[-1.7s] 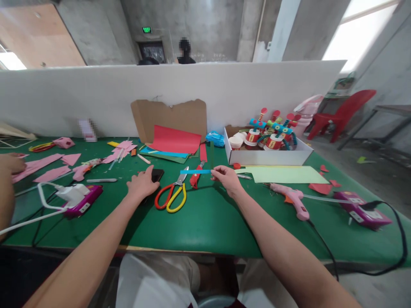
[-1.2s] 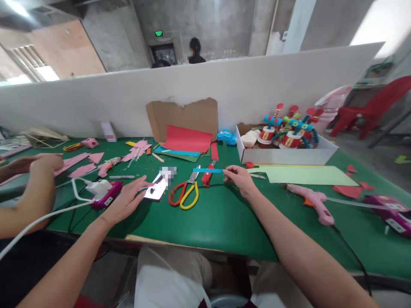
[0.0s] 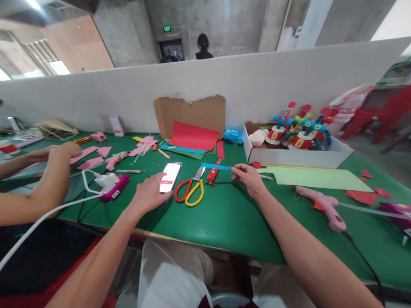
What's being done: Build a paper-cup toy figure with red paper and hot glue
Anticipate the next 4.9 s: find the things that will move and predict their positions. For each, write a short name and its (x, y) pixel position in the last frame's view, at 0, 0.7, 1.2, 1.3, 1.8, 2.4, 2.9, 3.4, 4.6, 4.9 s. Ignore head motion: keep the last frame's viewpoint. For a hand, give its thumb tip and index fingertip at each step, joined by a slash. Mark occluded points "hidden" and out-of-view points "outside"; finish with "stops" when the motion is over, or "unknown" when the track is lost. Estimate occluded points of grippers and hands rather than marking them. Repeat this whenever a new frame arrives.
blue and green paper strips: (220, 168) (238, 157) (233, 160) (232, 160) (234, 162) (235, 161) stops
left hand: (170, 188)/(167, 174) (244, 160)/(244, 159) (237, 161)/(235, 167) (237, 161)/(236, 167) (238, 163)/(235, 170) (238, 163)/(236, 169) (238, 165)/(236, 170) (240, 162)/(236, 166) stops
right hand: (229, 167)/(233, 169) (240, 160)/(243, 162) (237, 161)/(240, 164) (237, 161)/(240, 164) (236, 163)/(241, 165) (237, 163)/(242, 165) (236, 163)/(242, 165) (237, 161)/(243, 165) (242, 158)/(246, 165) (236, 165)/(238, 166)

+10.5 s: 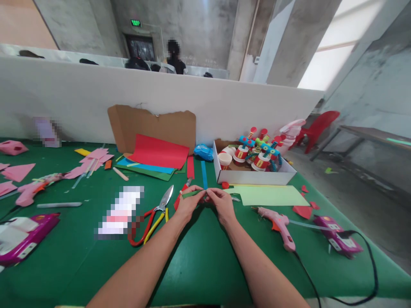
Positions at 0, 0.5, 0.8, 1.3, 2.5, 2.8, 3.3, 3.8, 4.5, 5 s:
blue and green paper strips: (205, 185) (208, 184) (207, 184) (207, 185) (210, 186) (212, 186) (213, 188) (213, 187) (208, 193) (204, 192)

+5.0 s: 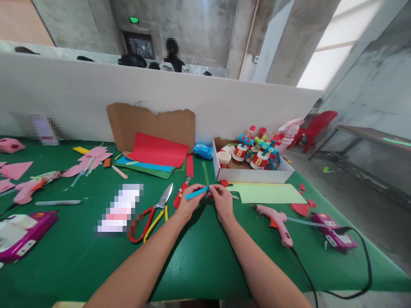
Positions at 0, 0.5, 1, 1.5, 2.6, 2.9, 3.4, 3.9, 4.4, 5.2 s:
blue and green paper strips: (203, 190) (200, 188) (201, 189) (200, 184) (204, 182) (205, 183) (206, 182) (203, 182) (205, 184) (208, 182)

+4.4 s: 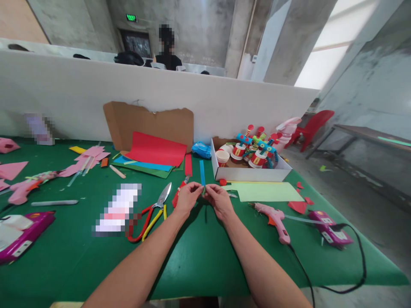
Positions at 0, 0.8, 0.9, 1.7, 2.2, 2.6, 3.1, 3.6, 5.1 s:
blue and green paper strips: (204, 182) (206, 181) (206, 181) (210, 181) (209, 179) (217, 178) (210, 181) (210, 183) (212, 185)
left hand: (206, 185)/(203, 189) (206, 187)/(204, 188) (204, 187)/(203, 188) (205, 189)/(202, 187) (201, 182)/(199, 185) (196, 178)/(194, 182) (209, 186)/(204, 189) stops
right hand: (205, 187)/(206, 187) (205, 186)/(207, 186) (205, 185)/(207, 186) (207, 185)/(208, 186) (207, 185)/(208, 186) (215, 180)/(216, 183) (205, 186)/(208, 188) (204, 187)/(207, 189) (208, 185)/(208, 187)

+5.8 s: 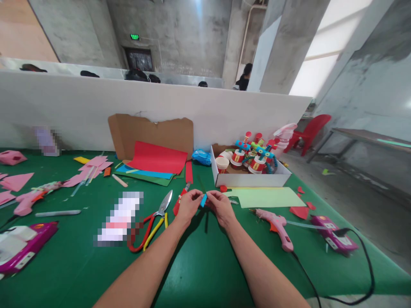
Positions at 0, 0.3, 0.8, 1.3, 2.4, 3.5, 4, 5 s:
blue and green paper strips: (204, 198) (202, 198) (200, 194) (202, 193) (202, 189) (207, 189) (209, 188) (211, 187)
left hand: (206, 194)/(204, 197) (205, 198)/(205, 198) (205, 194)/(203, 196) (205, 193)/(201, 199) (205, 191)/(202, 196) (204, 190)/(203, 193) (200, 187)/(197, 198) (199, 186)/(202, 192)

